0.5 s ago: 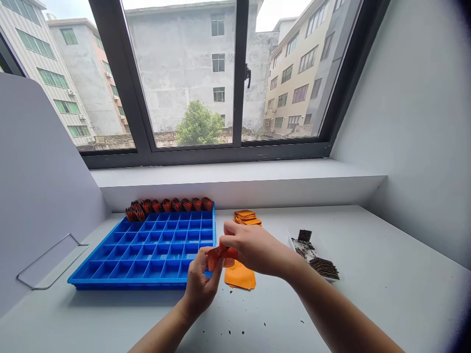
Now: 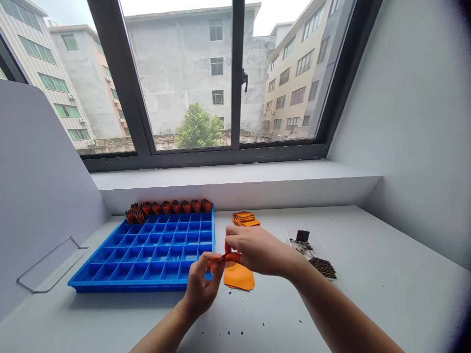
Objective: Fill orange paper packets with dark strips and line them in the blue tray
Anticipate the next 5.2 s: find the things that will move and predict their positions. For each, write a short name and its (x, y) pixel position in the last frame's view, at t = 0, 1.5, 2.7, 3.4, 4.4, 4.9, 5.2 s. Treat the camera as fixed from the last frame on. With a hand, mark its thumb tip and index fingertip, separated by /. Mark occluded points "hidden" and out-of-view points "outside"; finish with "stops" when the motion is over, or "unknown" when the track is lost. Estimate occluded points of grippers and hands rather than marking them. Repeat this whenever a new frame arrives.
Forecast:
orange paper packet: (222, 260) (219, 258) (204, 245) (152, 210) (144, 214) stops
left hand: (223, 264)/(224, 261) (217, 258)/(224, 255) (163, 239)/(168, 241) (113, 242)/(109, 241) stops
right hand: (228, 257)/(235, 256) (230, 256)/(230, 257) (209, 242)/(215, 245) (160, 210)/(161, 210) (142, 215)/(147, 211) (142, 219)/(147, 214) (142, 220)/(147, 216)

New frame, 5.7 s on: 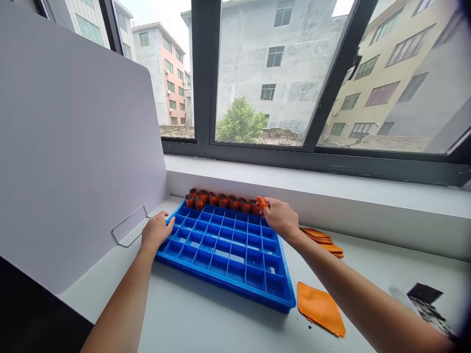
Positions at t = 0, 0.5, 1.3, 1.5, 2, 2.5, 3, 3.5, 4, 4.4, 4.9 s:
orange paper packet: (320, 307) (320, 307) (320, 307) (319, 307) (334, 290) (354, 312) (320, 275) (348, 304) (349, 318) (357, 332) (338, 305)
left hand: (172, 217)/(168, 217) (154, 213)/(141, 208) (337, 335)/(327, 316) (334, 324)/(330, 322) (340, 298)/(354, 301) (361, 320)/(377, 324) (328, 284)/(334, 280) (347, 307)/(356, 311) (354, 320)/(369, 318) (373, 342)/(372, 334) (351, 306)/(352, 310)
right hand: (262, 205)/(261, 210) (403, 254)/(381, 253) (369, 297)/(365, 298) (362, 305)/(356, 304) (367, 319)/(350, 280) (370, 320)/(387, 327) (353, 295)/(343, 273) (382, 315)/(361, 308) (379, 325)/(381, 329) (367, 337)/(392, 341) (403, 301)/(390, 296)

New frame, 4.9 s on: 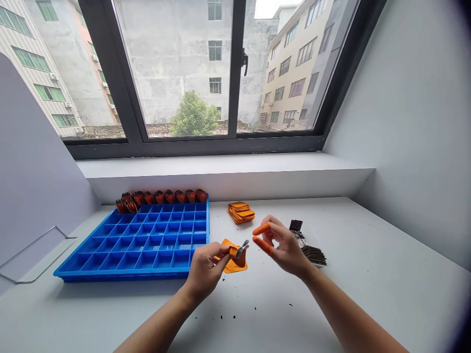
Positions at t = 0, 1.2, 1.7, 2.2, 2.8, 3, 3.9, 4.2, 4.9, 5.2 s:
orange paper packet: (238, 255) (233, 246) (234, 249) (236, 249) (235, 247) (236, 247) (233, 250) (234, 252) (231, 251) (231, 249)
flat dark strip: (296, 226) (297, 218) (278, 211) (243, 229) (243, 234) (244, 234) (235, 238) (234, 239) (232, 245) (232, 243)
left hand: (234, 253)/(236, 255) (227, 247)/(229, 241) (228, 250)/(231, 243) (230, 252)/(231, 242) (231, 252)/(231, 247) (232, 252)/(231, 248) (234, 256)/(229, 251) (237, 261)/(231, 254) (234, 257)/(229, 251) (234, 257)/(228, 251)
right hand: (255, 236)/(255, 236) (301, 219)/(305, 217) (284, 210)/(291, 212) (250, 229)/(249, 227) (250, 235)/(250, 233) (250, 235)/(250, 234) (239, 237)/(240, 238) (238, 235)/(239, 236) (237, 246)/(235, 236) (237, 251)/(232, 243)

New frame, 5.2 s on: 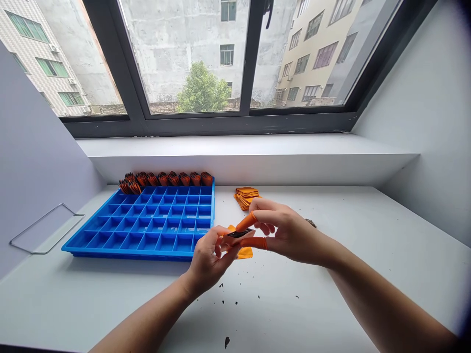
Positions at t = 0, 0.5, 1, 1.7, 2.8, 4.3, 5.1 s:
orange paper packet: (237, 238) (232, 238) (234, 236) (240, 243) (235, 246) (146, 184) (147, 187)
left hand: (240, 247)/(234, 239) (240, 246)/(236, 243) (237, 244)/(236, 245) (238, 246)/(236, 249) (233, 246)/(237, 243) (144, 183)/(147, 185) (146, 187)/(148, 189)
right hand: (244, 242)/(239, 233) (243, 235)/(243, 232) (242, 236)/(242, 233) (247, 246)/(242, 230) (245, 242)/(243, 243) (253, 244)/(247, 239) (254, 245)/(247, 243)

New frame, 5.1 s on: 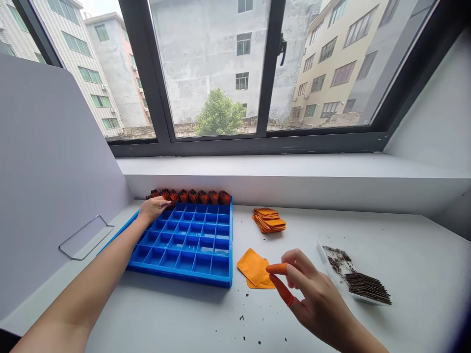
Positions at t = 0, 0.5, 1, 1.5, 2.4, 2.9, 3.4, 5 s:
orange paper packet: (254, 267) (254, 267) (254, 267) (255, 266) (260, 258) (268, 275) (272, 291) (268, 278)
left hand: (169, 203)/(170, 205) (170, 200)/(171, 205) (238, 261)/(234, 263) (269, 300)/(267, 275) (244, 260)/(247, 246) (259, 284)/(265, 272) (276, 306)/(263, 289) (261, 283)/(268, 286)
right hand: (278, 275)/(271, 271) (276, 275)/(270, 272) (284, 261)/(276, 264) (279, 260)/(278, 266) (273, 264)/(268, 247) (269, 276)/(272, 279) (266, 296)/(280, 293) (361, 263)/(382, 273)

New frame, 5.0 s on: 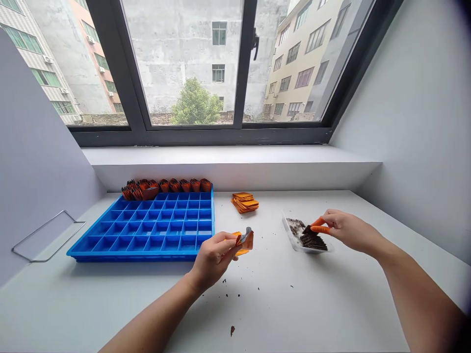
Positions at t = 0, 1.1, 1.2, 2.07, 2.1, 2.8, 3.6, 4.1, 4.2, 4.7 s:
orange paper packet: (244, 241) (238, 233) (237, 232) (229, 227) (230, 227) (229, 225) (225, 224) (223, 221) (222, 221) (228, 197)
flat dark strip: (309, 232) (238, 220) (238, 217) (230, 209) (230, 209) (231, 212) hidden hidden hidden hidden
left hand: (239, 247)/(245, 250) (230, 238)/(232, 238) (230, 237)/(231, 235) (224, 230)/(226, 230) (224, 230)/(226, 230) (218, 229)/(223, 225) (216, 230)/(220, 231) (220, 231)/(218, 230) (218, 231)/(217, 230) (219, 230)/(218, 224)
right hand: (310, 224)/(323, 230) (240, 211)/(243, 214) (241, 209)/(244, 212) (236, 203)/(238, 205) (235, 203)/(238, 205) (235, 210)/(236, 211) (229, 221)/(231, 223) (224, 217)/(229, 212) (223, 217)/(227, 214) (238, 198)/(240, 201)

